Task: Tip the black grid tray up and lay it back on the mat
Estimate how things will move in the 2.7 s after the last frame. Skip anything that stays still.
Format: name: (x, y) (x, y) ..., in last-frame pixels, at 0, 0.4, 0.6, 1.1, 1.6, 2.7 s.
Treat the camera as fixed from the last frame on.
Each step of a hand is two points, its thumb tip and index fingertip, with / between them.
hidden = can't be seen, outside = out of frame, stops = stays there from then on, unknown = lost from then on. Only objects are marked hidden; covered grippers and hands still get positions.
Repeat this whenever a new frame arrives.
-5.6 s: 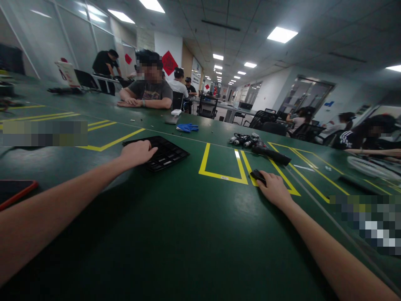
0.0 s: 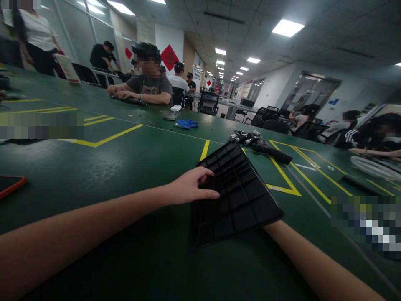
black grid tray: (233, 194) (214, 168) (172, 151) (150, 148) (150, 148) hidden
small black plastic block: hidden hidden (252, 176) (253, 176) (265, 182) (254, 177)
left hand: (218, 197)/(214, 177) (201, 171)/(199, 161) (169, 153)/(161, 149) (163, 137)/(172, 129) (210, 199)/(217, 184) unknown

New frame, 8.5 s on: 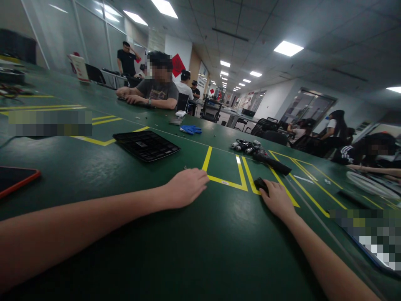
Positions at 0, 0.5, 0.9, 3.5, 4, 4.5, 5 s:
black grid tray: (147, 145) (147, 145) (151, 146) (229, 200) (229, 199) (217, 175) (152, 146)
left hand: (206, 188)/(209, 182) (185, 156)/(184, 159) (154, 141)/(144, 144) (215, 186)/(207, 192) (213, 194)/(211, 184) (201, 177)/(196, 167) (158, 142)/(151, 146)

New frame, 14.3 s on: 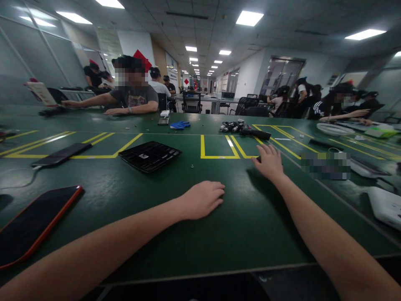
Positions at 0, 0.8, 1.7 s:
left hand: (221, 198)/(224, 192) (189, 161)/(188, 162) (153, 159)/(145, 161)
right hand: (252, 158)/(256, 148) (257, 162)/(261, 158) (255, 164)/(261, 161)

